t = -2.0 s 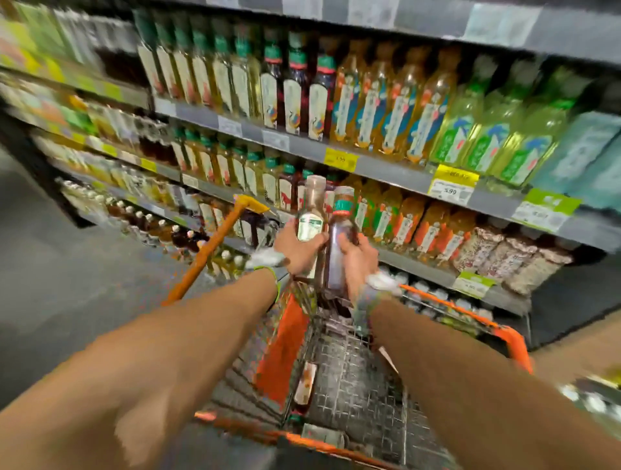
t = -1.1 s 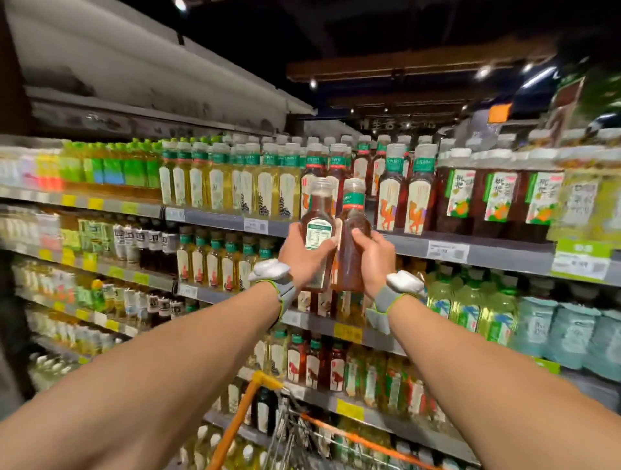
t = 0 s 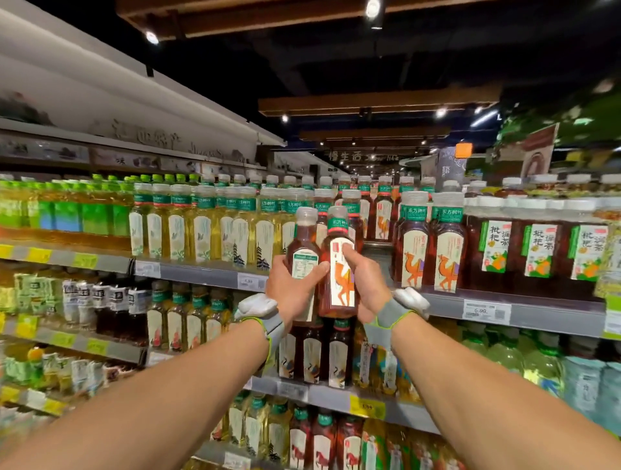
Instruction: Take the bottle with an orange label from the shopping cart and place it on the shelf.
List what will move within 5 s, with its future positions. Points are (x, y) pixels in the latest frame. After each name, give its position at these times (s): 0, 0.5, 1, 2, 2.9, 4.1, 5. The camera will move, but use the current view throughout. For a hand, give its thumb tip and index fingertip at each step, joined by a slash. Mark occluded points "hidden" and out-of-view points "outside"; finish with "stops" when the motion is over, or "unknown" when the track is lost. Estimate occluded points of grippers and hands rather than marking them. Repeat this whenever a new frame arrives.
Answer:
dark tea bottle with orange camel label: (338, 266) (327, 245) (315, 219) (314, 230) (342, 227) hidden hidden
dark tea bottle with camel label and teal neck: (304, 266) (277, 215) (291, 200) (292, 195) (296, 199) (384, 238) (461, 237)
left hand: (331, 262)/(299, 260) (296, 213)/(282, 209) (311, 200)/(296, 191) (310, 190)/(302, 192) (313, 197)/(302, 194) (400, 237)/(384, 232) (418, 219)/(421, 179)
right hand: (335, 248)/(327, 260) (314, 241)/(339, 227) (308, 218)/(338, 193) (304, 239)/(333, 208) (320, 229)/(334, 212) (372, 192)/(385, 197) (455, 189)/(462, 191)

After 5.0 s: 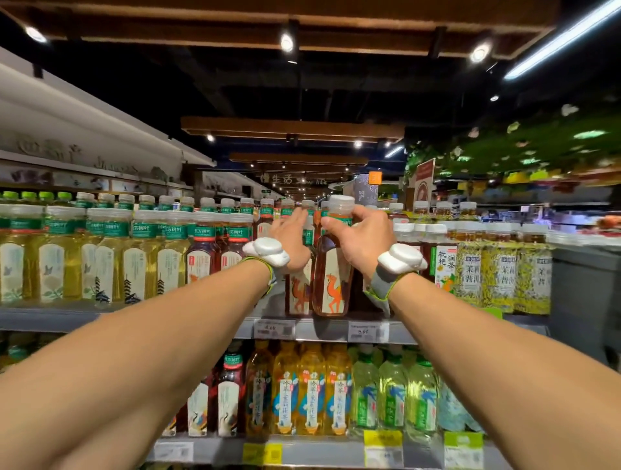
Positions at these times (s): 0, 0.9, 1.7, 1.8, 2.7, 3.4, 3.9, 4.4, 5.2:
left hand: (300, 243)/(304, 204) (299, 258)/(306, 212) (302, 255)/(306, 210) (299, 260)/(307, 211) outside outside unknown
right hand: (324, 214)/(333, 216) (319, 232)/(335, 232) (331, 256)/(337, 255) (331, 257)/(337, 258) outside outside unknown

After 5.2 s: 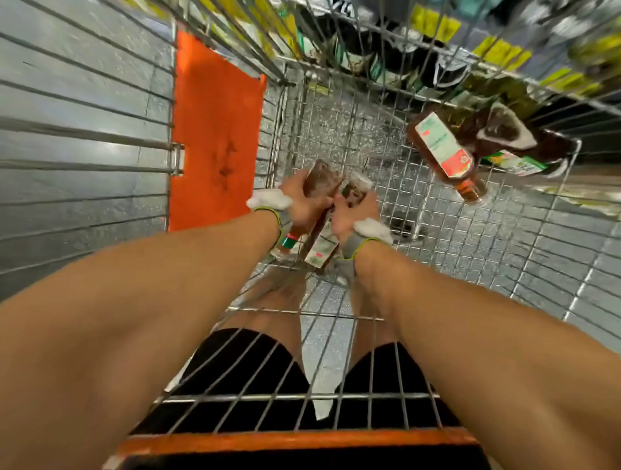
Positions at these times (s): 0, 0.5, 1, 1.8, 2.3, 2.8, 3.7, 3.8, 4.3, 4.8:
dark tea bottle with orange camel label: (309, 204) (325, 129) hidden hidden hidden hidden hidden hidden hidden hidden
dark tea bottle with orange camel label: (333, 226) (384, 197) hidden hidden hidden hidden hidden hidden hidden hidden
left hand: (328, 203)/(313, 183) (390, 128)/(355, 101) unknown
right hand: (339, 194)/(352, 195) (399, 110)/(428, 116) unknown

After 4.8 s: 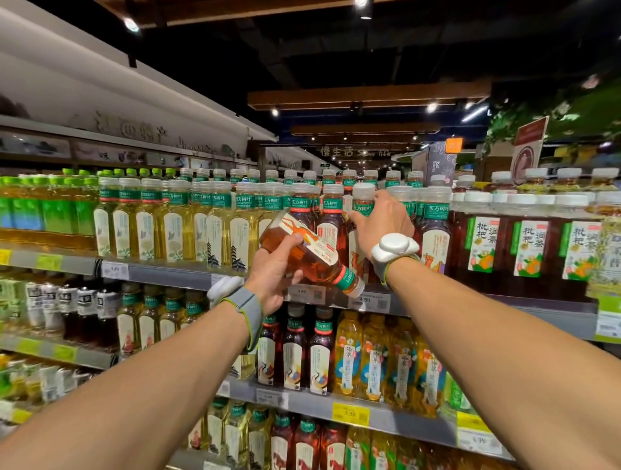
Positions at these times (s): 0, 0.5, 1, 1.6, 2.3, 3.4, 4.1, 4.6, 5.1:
dark tea bottle with orange camel label: (309, 254) (309, 251) (303, 210) (364, 208) (368, 232) (362, 235) (358, 239) stops
left hand: (304, 236)/(300, 240) (294, 235)/(291, 238) (276, 211)/(282, 216) (313, 229)/(320, 214) (325, 249)/(346, 216) (333, 253)/(344, 218) (340, 304)/(333, 281) outside outside
right hand: (352, 209)/(376, 199) (376, 219)/(381, 209) (333, 192)/(333, 239) (380, 172)/(391, 177) (362, 209)/(378, 203) (364, 260)/(363, 254) (361, 302)/(356, 301) outside outside

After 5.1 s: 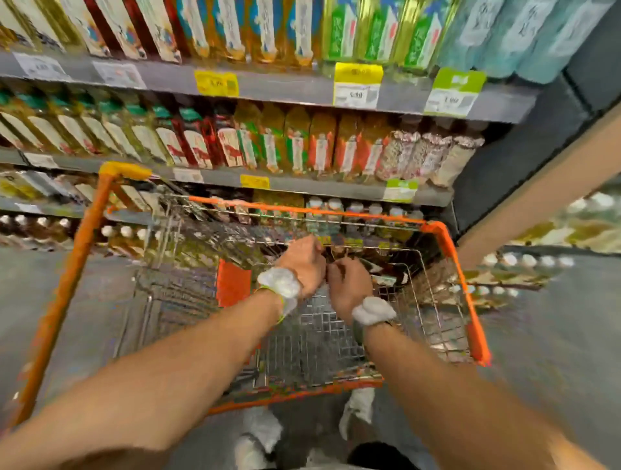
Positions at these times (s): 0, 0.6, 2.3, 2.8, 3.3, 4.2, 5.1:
dark tea bottle with orange camel label: (351, 285) (351, 285) (293, 284) (240, 256) (196, 57) hidden outside
wide loquat tea bottle with green and white fruit label: (380, 272) (380, 272) hidden (293, 265) (287, 66) outside outside
left hand: (320, 264)/(320, 257) (359, 308)/(354, 298) (302, 305)/(268, 293) (258, 269)/(218, 259) (235, 75)/(168, 69) unknown
right hand: (336, 266)/(336, 280) (377, 294)/(372, 304) unknown

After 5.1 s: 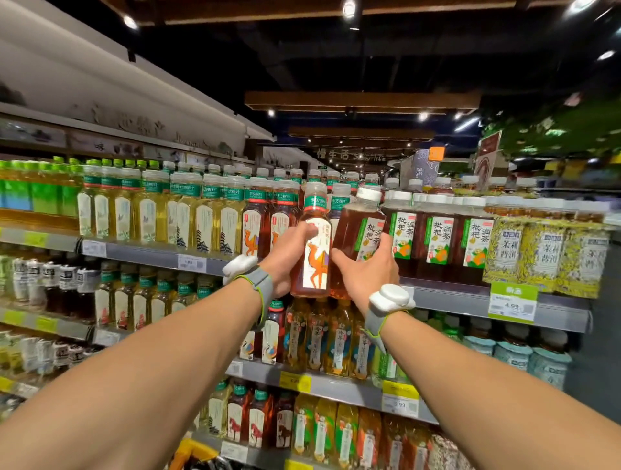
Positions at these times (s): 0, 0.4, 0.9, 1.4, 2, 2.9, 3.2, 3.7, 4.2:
dark tea bottle with orange camel label: (312, 244) (315, 231) (307, 216) (308, 225) stops
wide loquat tea bottle with green and white fruit label: (356, 244) (356, 234) (368, 225) (361, 231) (351, 228) (344, 232) (346, 234) (375, 240) (409, 229)
left hand: (314, 232)/(319, 240) (331, 222)/(314, 203) (318, 217)/(305, 187) (313, 225)/(300, 201) (309, 224)/(302, 207) (294, 219)/(273, 199) (292, 213)/(271, 192) (383, 214)/(370, 204) (344, 243)/(357, 210)
right hand: (331, 246)/(372, 235) (332, 239)/(379, 221) (345, 232)/(392, 216) (337, 235)/(383, 222) (328, 230)/(367, 220) (323, 233)/(365, 222) (323, 234)/(367, 223) (358, 237)/(393, 232) (394, 218)/(432, 218)

